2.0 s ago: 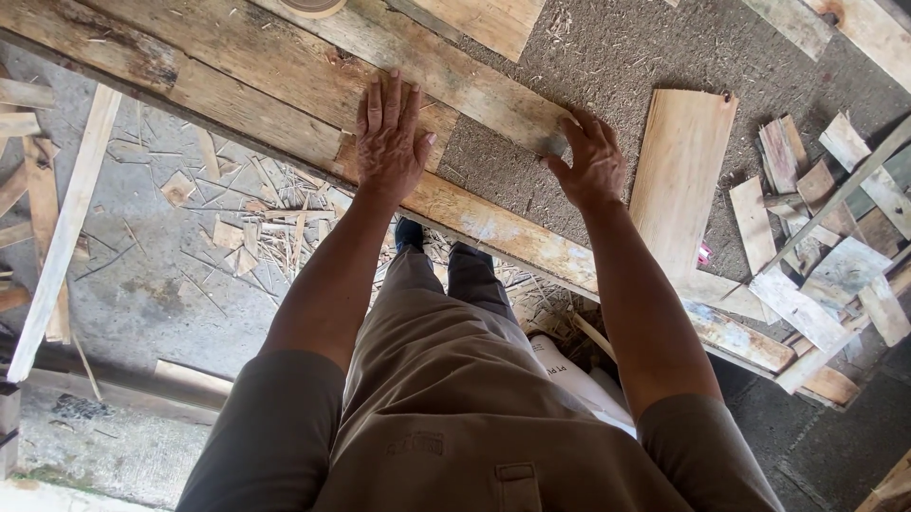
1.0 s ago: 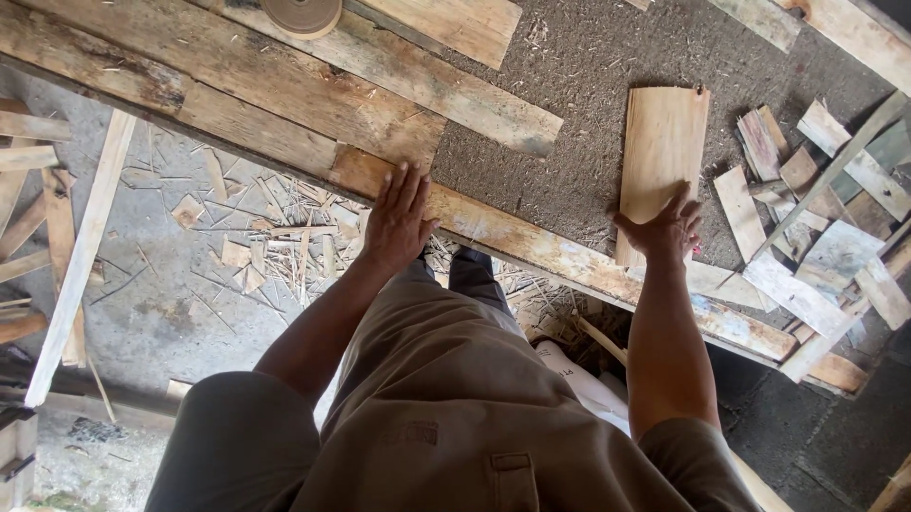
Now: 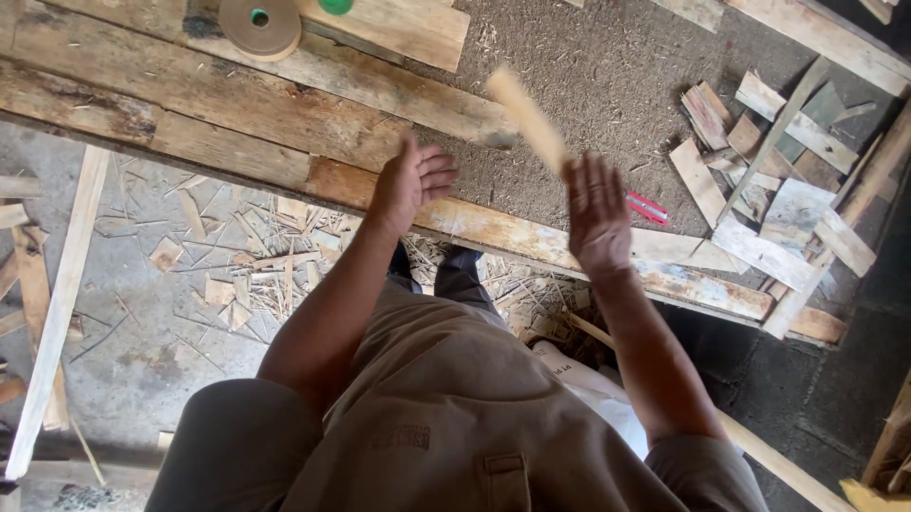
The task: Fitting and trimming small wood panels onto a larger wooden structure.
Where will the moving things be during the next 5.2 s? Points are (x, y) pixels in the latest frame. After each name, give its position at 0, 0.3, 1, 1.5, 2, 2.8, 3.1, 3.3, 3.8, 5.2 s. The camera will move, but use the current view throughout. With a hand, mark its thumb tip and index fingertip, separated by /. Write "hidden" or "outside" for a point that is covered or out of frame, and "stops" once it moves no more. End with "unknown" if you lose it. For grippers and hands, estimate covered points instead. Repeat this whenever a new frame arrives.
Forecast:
light wood veneer panel: (532, 125) (503, 181) (511, 159) (514, 155) (508, 157) (507, 156) (509, 158) stops
left hand: (420, 144)/(436, 159) (417, 156)/(426, 143) (412, 156)/(411, 143) (439, 226)/(430, 194) (446, 226)/(430, 187) (448, 226)/(433, 186) (449, 227)/(435, 186) (450, 227)/(434, 187) (451, 230)/(439, 189) (457, 224)/(444, 188)
right hand: (583, 184)/(576, 156) (528, 230)/(511, 205) (573, 193)/(582, 183) (573, 186)/(582, 174) (568, 187)/(576, 177) (568, 185)/(576, 179) (568, 189)/(581, 191) (565, 192)/(583, 198) (563, 193)/(580, 198) (575, 250)/(594, 231)

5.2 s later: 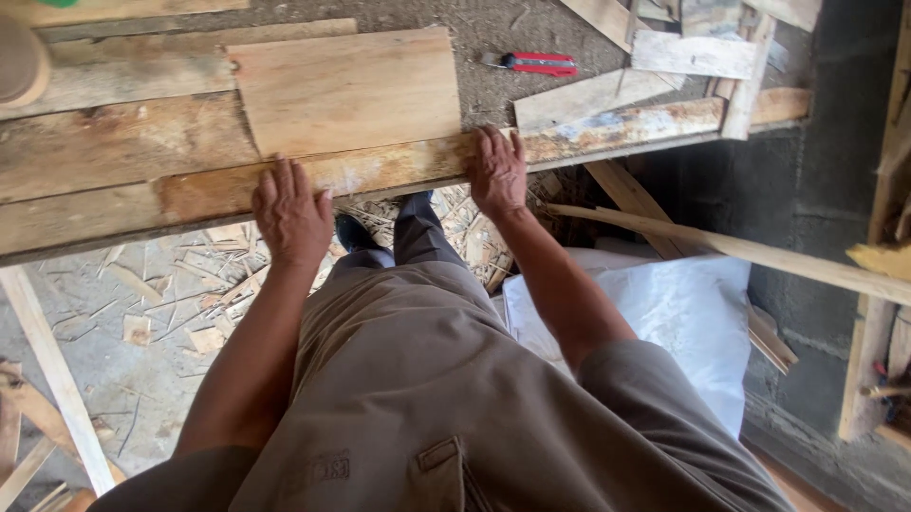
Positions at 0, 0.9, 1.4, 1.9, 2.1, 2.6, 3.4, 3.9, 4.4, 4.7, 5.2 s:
light wood veneer panel: (347, 92) (336, 88) (324, 86) (334, 81) (343, 80) (342, 89) (353, 96) (339, 100) stops
red utility knife: (535, 63) (535, 63) (535, 63) (535, 63) (535, 63) (528, 57) (444, 35) (264, 94) stops
left hand: (327, 193)/(289, 160) (312, 194)/(264, 158) (311, 196)/(254, 158) (316, 162)/(262, 137) (311, 157)/(277, 143) (320, 142)/(290, 127) (316, 142)/(298, 115) (316, 138)/(292, 112) stops
right hand: (468, 156)/(478, 126) (448, 93)/(455, 94) (440, 95)/(448, 92) (445, 94)/(454, 93) (451, 94)/(459, 95) (499, 70)/(502, 57) (438, 16)/(438, 12) (294, 87)/(271, 78) (294, 86)/(271, 78) (298, 87)/(274, 80) (302, 83)/(276, 78)

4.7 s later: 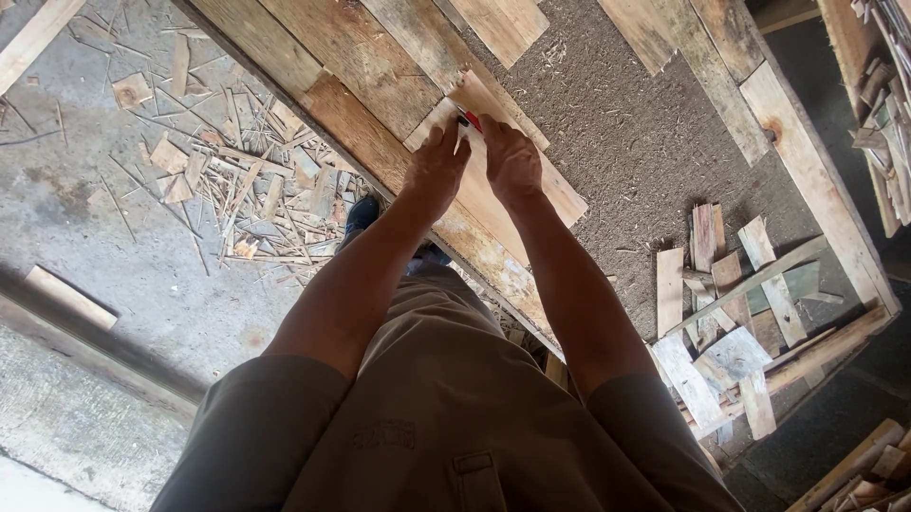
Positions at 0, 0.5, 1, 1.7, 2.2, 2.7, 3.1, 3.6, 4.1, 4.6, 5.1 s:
light wood veneer panel: (494, 169) (492, 169) (492, 165) (498, 172) (526, 166) (517, 156) (524, 155) (610, 190) (605, 194) (594, 196) (595, 195)
red utility knife: (473, 121) (471, 120) (470, 119) (477, 119) (529, 128) (599, 198) (608, 202) (617, 274) (654, 238) (667, 164) (663, 164)
left hand: (454, 166)/(462, 135) (451, 166)/(463, 134) (447, 168)/(460, 134) (455, 173)/(444, 129) (477, 177)/(458, 151) (484, 184)/(473, 186) (485, 186)/(478, 182) (561, 218)/(574, 159) (574, 194)/(579, 177) (551, 223)/(577, 177) (551, 221)/(575, 178)
right hand: (491, 138)/(485, 118) (495, 139)/(486, 118) (496, 145)/(482, 114) (498, 143)/(489, 121) (532, 149)/(536, 123) (564, 207)/(590, 191) (576, 210)/(590, 208) (592, 257)/(593, 263) (624, 244)/(637, 234) (631, 194)/(652, 164) (623, 198)/(649, 164)

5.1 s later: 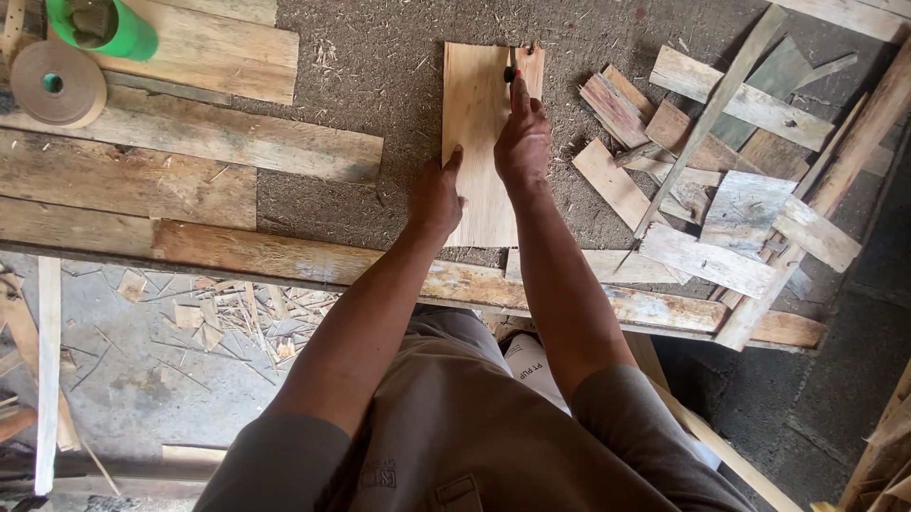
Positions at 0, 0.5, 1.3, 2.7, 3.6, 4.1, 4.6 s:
light wood veneer panel: (488, 145) (487, 145) (489, 137) (489, 129) stops
red utility knife: (512, 78) (510, 78) (513, 89) (506, 122) (506, 143) (506, 159) (506, 175)
left hand: (466, 198)/(456, 145) (472, 211)/(454, 143) (474, 203)/(455, 135) (471, 197)/(453, 129) (470, 174)/(456, 128) (464, 165)/(457, 127) (474, 183)/(457, 121)
right hand: (523, 123)/(522, 71) (525, 132)/(516, 73) (522, 144)/(517, 89) (513, 171)/(510, 122) (513, 195)/(512, 142) (517, 213)/(513, 160) (519, 229)/(512, 177)

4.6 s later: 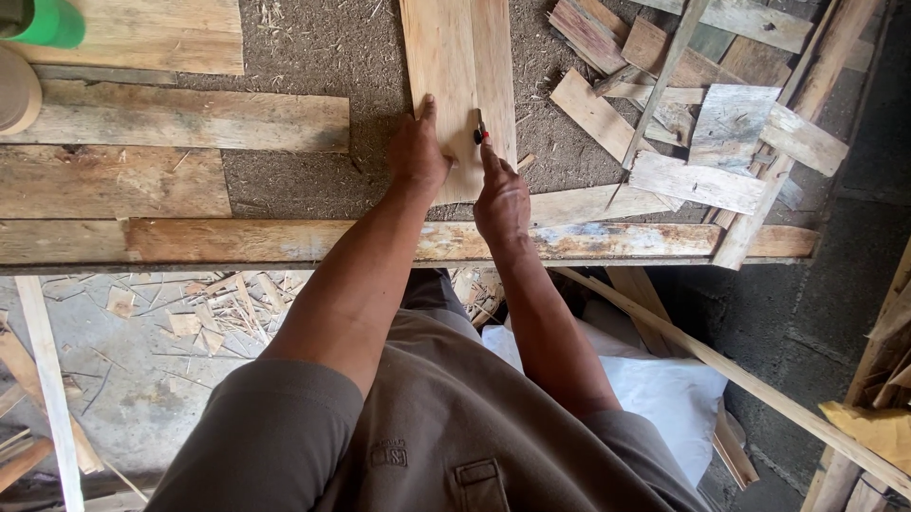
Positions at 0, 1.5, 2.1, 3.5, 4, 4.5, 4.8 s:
light wood veneer panel: (458, 88) (448, 91) (444, 89) (290, 208) (334, 203) (368, 171) (352, 179)
red utility knife: (483, 135) (489, 200) (503, 243) (493, 167) stops
left hand: (451, 152)/(423, 90) (455, 155)/(424, 86) (453, 158)/(425, 89) (343, 237)/(336, 227) (220, 264)/(212, 254) (228, 260)/(186, 228) (227, 256)/(198, 221)
right hand: (505, 191)/(489, 139) (505, 245)/(495, 195) (515, 268)/(507, 228) (396, 221)/(392, 214) (446, 190)/(444, 189) (457, 170)/(460, 167) (437, 170)/(443, 168)

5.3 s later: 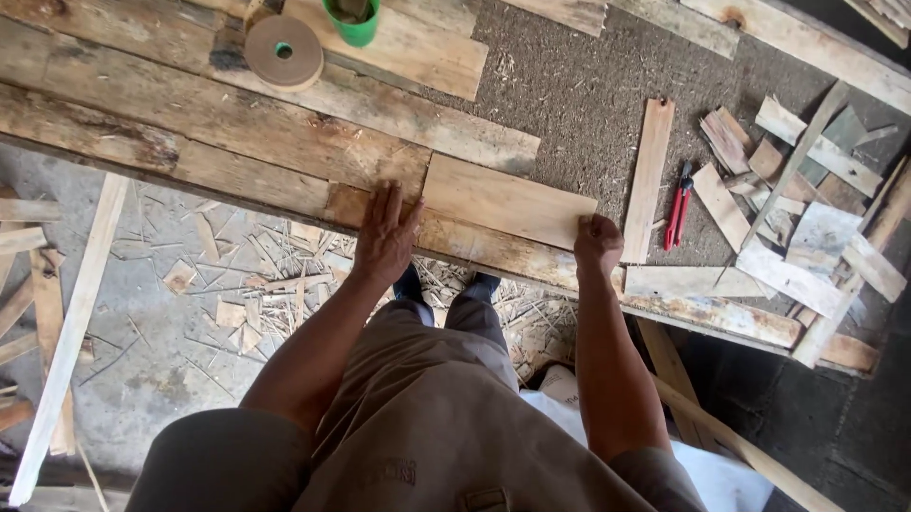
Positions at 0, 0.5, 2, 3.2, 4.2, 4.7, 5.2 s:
left hand: (413, 229)/(422, 194) (413, 225)/(424, 190) (409, 233)/(424, 192) (419, 230)/(442, 194) (438, 189)/(418, 144) (442, 199)/(438, 150) (445, 196)/(445, 148)
right hand: (583, 217)/(586, 220) (579, 219)/(589, 219) (576, 217)/(585, 220) (454, 179)/(461, 138) (451, 183)/(455, 143) (450, 182)/(456, 143) (464, 190)/(469, 153)

